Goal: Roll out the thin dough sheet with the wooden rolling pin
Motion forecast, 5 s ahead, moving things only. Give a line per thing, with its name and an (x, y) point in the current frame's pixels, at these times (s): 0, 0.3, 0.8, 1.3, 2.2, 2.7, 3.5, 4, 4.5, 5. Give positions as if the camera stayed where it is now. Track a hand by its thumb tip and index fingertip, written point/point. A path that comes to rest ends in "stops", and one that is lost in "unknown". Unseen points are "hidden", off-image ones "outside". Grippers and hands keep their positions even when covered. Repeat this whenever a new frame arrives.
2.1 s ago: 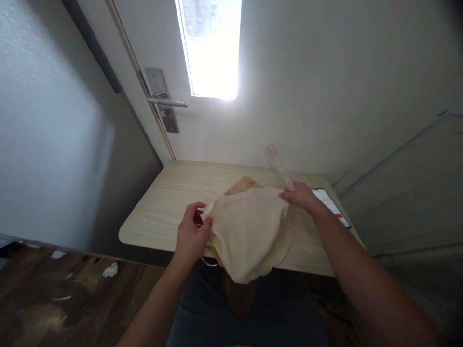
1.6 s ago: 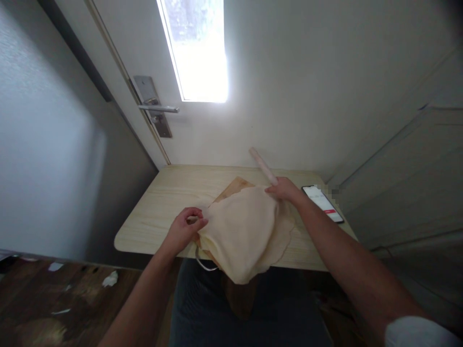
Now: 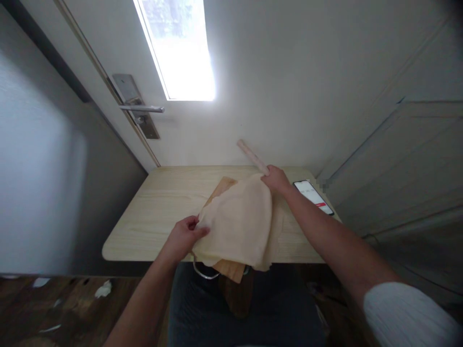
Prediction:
thin pale dough sheet: (237, 223) (240, 224) (237, 226) (219, 233) (211, 221) (210, 219) (214, 218) (214, 220) (217, 214) (247, 207)
wooden rolling pin: (257, 161) (256, 161) (256, 164) (252, 148) (236, 188) (234, 187) (243, 165) (239, 163) (243, 148) (252, 157)
left hand: (213, 228)/(206, 226) (212, 231)/(211, 224) (206, 232)/(208, 228) (179, 241)/(183, 233) (179, 237)/(169, 225) (172, 229)/(165, 231) (178, 232)/(171, 227) (176, 239)/(169, 229) (178, 235)/(172, 233) (207, 227)/(204, 220)
right hand: (265, 177)/(265, 174) (263, 178)/(264, 175) (264, 181)/(265, 178) (257, 172)/(262, 171) (244, 198)/(246, 196) (245, 196)/(245, 192) (246, 179)/(249, 178) (242, 178)/(244, 178) (247, 170)/(248, 167) unknown

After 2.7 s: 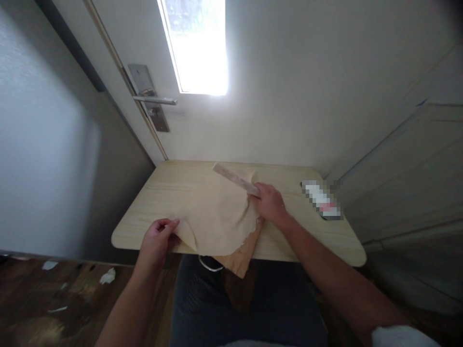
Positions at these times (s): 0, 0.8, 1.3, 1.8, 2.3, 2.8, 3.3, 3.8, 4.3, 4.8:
thin pale dough sheet: (216, 214) (219, 213) (219, 215) (223, 209) (255, 204) (249, 208) (239, 224) (230, 234) (237, 229) (248, 256)
wooden rolling pin: (241, 183) (250, 162) (246, 160) (251, 145) (260, 154) (269, 164) (241, 200) (241, 216) (305, 253) (320, 253)
wooden cutting board with metal handle: (229, 224) (229, 224) (229, 224) (229, 224) (229, 224) (229, 223) (218, 212) (224, 210) (217, 212) (217, 212)
left hand: (179, 221)/(171, 223) (184, 224)/(177, 220) (182, 231)/(175, 222) (185, 227)/(179, 225) (214, 222)/(210, 214) (238, 268)/(238, 244) (181, 240)/(189, 224) (192, 202)/(193, 196) (233, 291)/(226, 272) (254, 313)/(257, 296)
right hand: (251, 193)/(251, 189) (252, 176)/(255, 175) (249, 175)/(250, 175) (254, 167)/(255, 164) unknown

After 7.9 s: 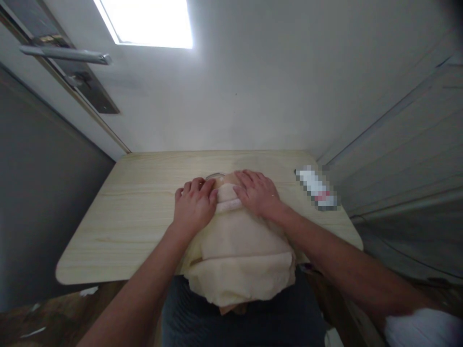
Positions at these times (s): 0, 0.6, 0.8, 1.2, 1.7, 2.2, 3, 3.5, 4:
wooden rolling pin: (228, 205) (229, 208) (230, 210) (228, 207) (226, 199) (225, 197) (229, 201) (227, 194) (225, 188)
left hand: (217, 192)/(215, 183) (218, 197)/(216, 187) (219, 202)/(214, 188) (222, 199)/(215, 186) (221, 188)/(215, 176) (218, 185)/(213, 174) (220, 193)/(214, 182) (217, 180)/(211, 173) (216, 176)/(212, 175)
right hand: (236, 187)/(237, 172) (238, 190)/(241, 176) (239, 195)/(242, 179) (231, 193)/(236, 178) (229, 182)/(233, 169) (229, 177)/(234, 166) (241, 185)/(244, 173) (236, 173)/(239, 164) (233, 164)/(236, 158)

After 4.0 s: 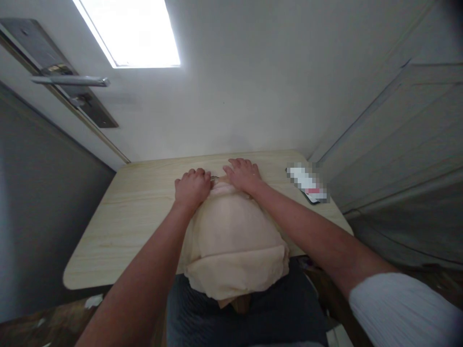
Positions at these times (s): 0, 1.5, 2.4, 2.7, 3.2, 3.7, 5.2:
wooden rolling pin: (220, 190) (222, 197) (220, 188) (218, 185) (216, 182) (217, 183) (226, 213)
left hand: (210, 179)/(208, 178) (211, 186)/(205, 177) (209, 177)/(204, 174) (203, 170)/(201, 173) (199, 162)/(195, 165) (202, 167)/(198, 169) (218, 216)/(205, 199)
right hand: (226, 167)/(230, 161) (230, 178)/(234, 168) (221, 167)/(231, 160) (220, 162)/(232, 158) (219, 152)/(230, 153) (218, 155)/(230, 156) (228, 196)/(240, 178)

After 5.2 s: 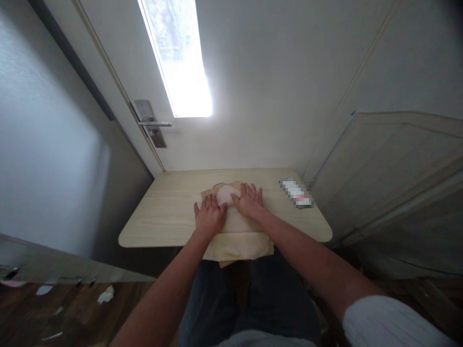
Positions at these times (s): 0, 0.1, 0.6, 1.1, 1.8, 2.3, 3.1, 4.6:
thin pale dough sheet: (236, 227) (236, 227) (236, 227) (236, 227) (235, 224) (234, 223) (231, 227) (216, 219)
wooden rolling pin: (229, 204) (227, 199) (220, 192) (222, 197) (247, 191) (248, 196) (268, 190) (268, 190)
wooden cutting board with metal handle: (231, 219) (231, 219) (231, 219) (231, 219) (230, 218) (231, 216) (229, 219) (230, 209)
left hand: (224, 204)/(216, 195) (222, 200)/(215, 192) (214, 186)/(210, 184) (210, 196)/(204, 189) (253, 233)/(242, 215) (238, 223)/(238, 212) (206, 245)/(209, 246) (194, 201)/(193, 205)
right hand: (232, 194)/(242, 184) (230, 190)/(239, 181) (219, 178)/(224, 174) (230, 202)/(230, 196) (254, 198)/(254, 197) (257, 211)/(257, 203) (252, 204)/(254, 199) (216, 233)/(223, 214)

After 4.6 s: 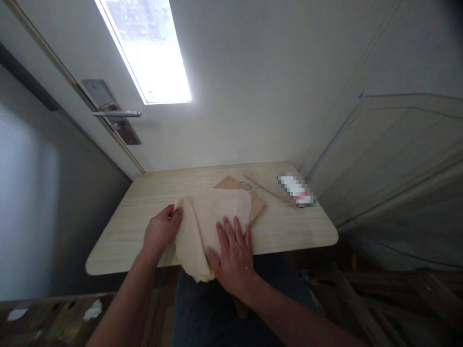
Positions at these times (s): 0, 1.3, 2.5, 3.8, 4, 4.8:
thin pale dough sheet: (208, 229) (204, 227) (223, 217) (223, 236) (224, 235) (222, 230)
wooden cutting board with metal handle: (224, 216) (219, 221) (210, 233) (216, 222) stops
left hand: (180, 211)/(179, 214) (180, 210)/(178, 210) (179, 196)/(172, 193) (191, 208)/(184, 205) (194, 209)/(190, 206) (190, 197)/(189, 199)
right hand: (208, 251)/(216, 225) (210, 193)/(218, 197) (252, 176)/(253, 185) (236, 193)/(242, 188) (232, 195)/(236, 192) (233, 192)/(230, 193)

